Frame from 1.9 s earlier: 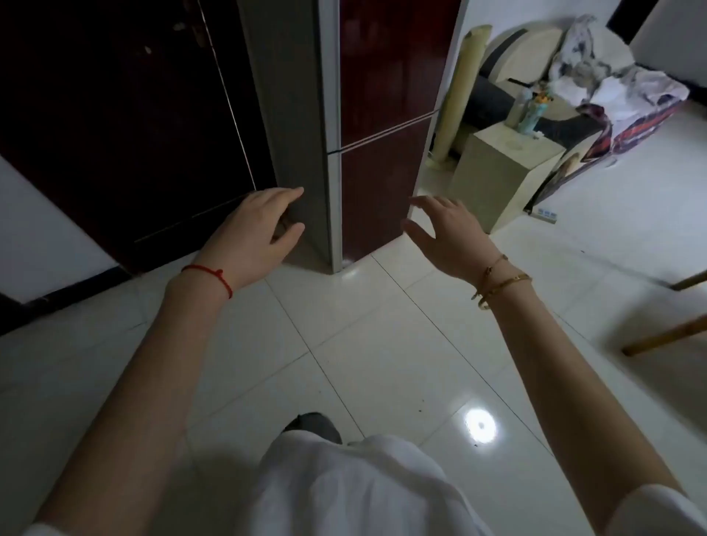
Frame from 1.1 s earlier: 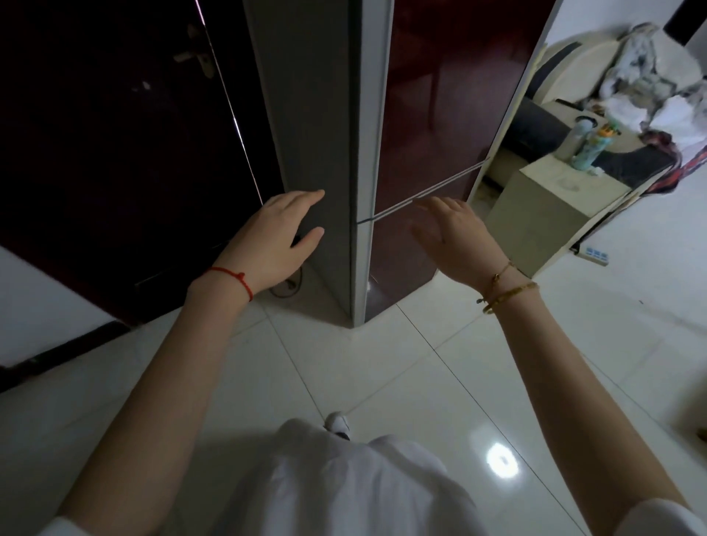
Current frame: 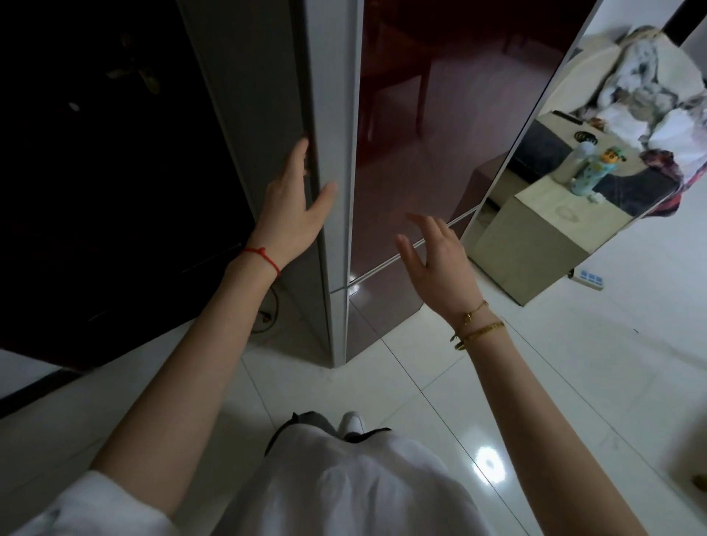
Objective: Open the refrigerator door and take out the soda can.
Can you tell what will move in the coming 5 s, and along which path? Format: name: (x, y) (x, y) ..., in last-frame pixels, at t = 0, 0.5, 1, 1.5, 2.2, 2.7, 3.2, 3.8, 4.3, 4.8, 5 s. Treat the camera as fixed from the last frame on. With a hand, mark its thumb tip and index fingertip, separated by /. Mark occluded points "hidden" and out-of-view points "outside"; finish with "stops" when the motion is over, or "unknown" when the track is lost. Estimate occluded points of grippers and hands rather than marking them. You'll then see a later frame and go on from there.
dark red upper refrigerator door: (442, 122) (450, 124) (476, 137) (602, 174) (646, 165) (634, 132) (618, 103) (609, 70) (587, 60) (572, 46) (576, 41)
left hand: (332, 184)/(303, 139) (318, 170)/(309, 145) (385, 210)/(395, 201) (496, 270)/(532, 255) (618, 240)/(686, 193) outside outside outside outside outside outside
right hand: (398, 238)/(407, 217) (367, 235)/(382, 208) (399, 241)/(434, 219) (538, 293)/(567, 274) outside outside outside outside outside outside outside

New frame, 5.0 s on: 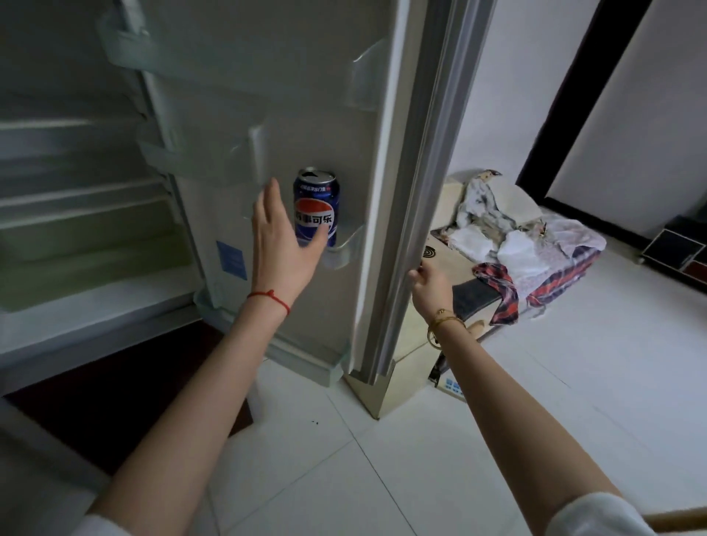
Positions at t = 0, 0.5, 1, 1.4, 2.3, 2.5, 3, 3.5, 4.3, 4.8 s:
dark red upper refrigerator door: (298, 177) (297, 176) (295, 168) (300, 167) (286, 211) (269, 224) (134, 270) outside outside outside
blue Pepsi can: (316, 208) (317, 208) (312, 191) (318, 203) (202, 320) (112, 380) outside outside outside outside
left hand: (323, 223)/(270, 180) (332, 213)/(301, 187) (329, 193)/(290, 167) (332, 205)/(294, 169) (225, 328)/(174, 274) (140, 390)/(90, 323) outside outside outside outside
right hand: (414, 273)/(407, 269) (415, 271)/(408, 267) (414, 272)/(408, 269) (415, 272)/(406, 276) (375, 323)/(367, 332) (341, 347)/(333, 359) (146, 428)/(180, 374) outside outside outside

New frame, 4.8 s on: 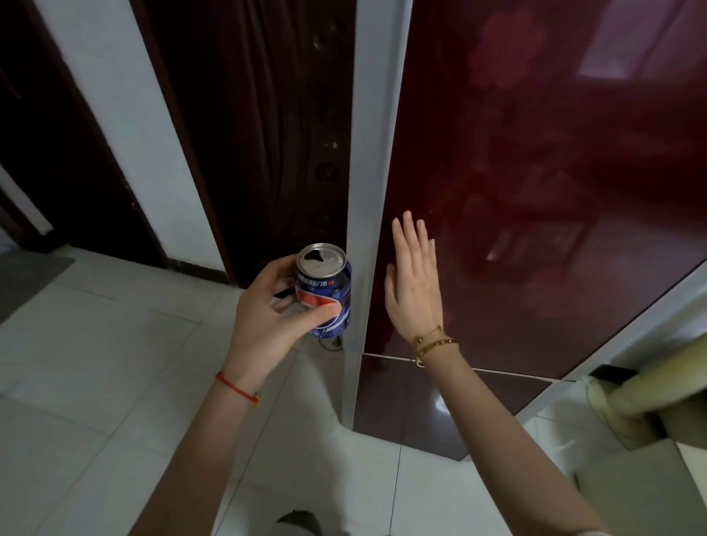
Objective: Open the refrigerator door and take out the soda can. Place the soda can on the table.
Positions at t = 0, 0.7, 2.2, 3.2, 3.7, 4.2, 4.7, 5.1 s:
blue Pepsi can: (324, 291) (343, 244) outside hidden hidden hidden hidden hidden
left hand: (335, 311)/(309, 261) (350, 258)/(338, 213) outside unknown
right hand: (400, 268)/(403, 220) (396, 243)/(403, 208) outside unknown

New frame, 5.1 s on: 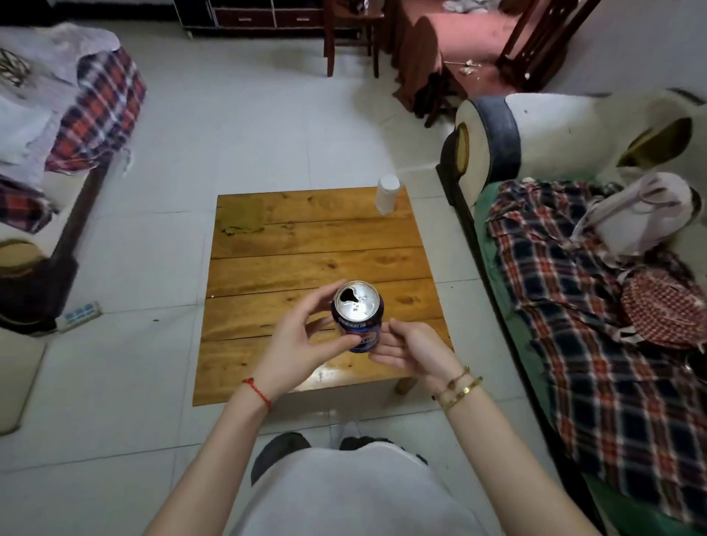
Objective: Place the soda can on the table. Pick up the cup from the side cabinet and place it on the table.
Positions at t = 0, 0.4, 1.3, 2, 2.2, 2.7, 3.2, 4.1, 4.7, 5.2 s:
blue Pepsi can: (358, 316) (363, 275) (365, 268) (362, 289) (361, 293) (363, 296) (363, 296) (363, 296) (363, 296) hidden
left hand: (359, 340)/(348, 285) (361, 288)/(356, 247) (367, 279)/(356, 256) (364, 299)/(354, 279) (363, 303)/(353, 284) (354, 316)/(337, 295) (327, 322)/(318, 301) (209, 393)/(188, 368) outside outside
right hand: (387, 321)/(367, 333) (383, 286)/(367, 296) (372, 291)/(369, 281) (368, 310)/(369, 298) (367, 313)/(369, 302) (372, 318)/(378, 300) (369, 315)/(373, 297) (289, 323)/(287, 297) (31, 454)/(29, 417) outside

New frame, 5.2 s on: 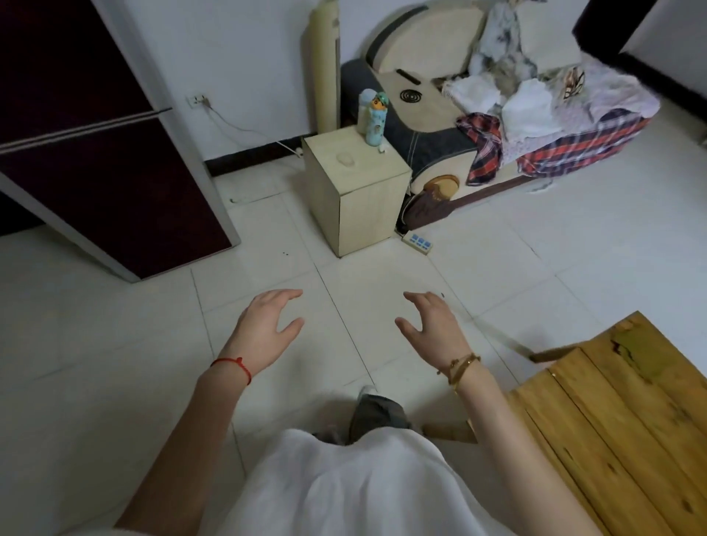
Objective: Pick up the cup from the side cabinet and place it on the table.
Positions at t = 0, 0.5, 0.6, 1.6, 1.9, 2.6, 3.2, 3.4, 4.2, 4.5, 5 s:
clear plastic cup: (346, 160) (346, 160) (346, 160) (346, 160) (346, 160) (346, 160) (346, 160) (346, 160) (351, 148) (351, 117) (347, 94)
left hand: (301, 318)/(300, 291) (273, 202)/(271, 183) (272, 173)/(270, 156) (275, 62)/(283, 55) (278, 54)/(288, 49) (309, 74)/(321, 70) (330, 124)/(340, 119) (334, 145)/(344, 137) (347, 138)/(355, 131) (346, 105)/(357, 99) (337, 76)/(352, 73)
right hand: (398, 317)/(407, 293) (349, 203)/(356, 189) (346, 177)/(352, 164) (323, 91)/(337, 88) (316, 83)/(332, 84) (344, 104)/(352, 109) (357, 149)/(355, 152) (352, 164)/(351, 165) (356, 151)/(354, 150) (353, 122)/(350, 125) (344, 98)/(341, 99)

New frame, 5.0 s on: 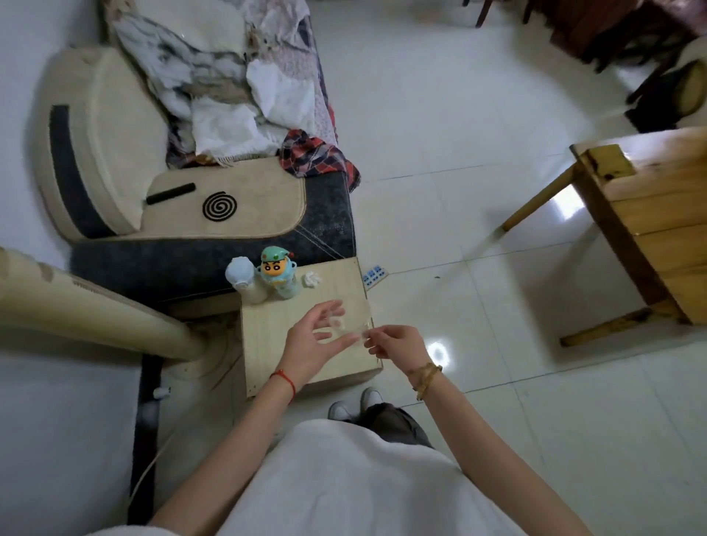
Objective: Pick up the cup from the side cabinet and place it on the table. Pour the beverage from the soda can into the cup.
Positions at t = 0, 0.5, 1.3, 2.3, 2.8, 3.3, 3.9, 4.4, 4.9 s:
clear plastic cup: (347, 322) (477, 335) outside outside outside outside outside outside outside
left hand: (357, 337)/(342, 303) (492, 357)/(483, 313) outside outside outside outside outside outside outside
right hand: (374, 333)/(365, 338) (493, 358)/(482, 361) outside outside outside outside outside outside outside

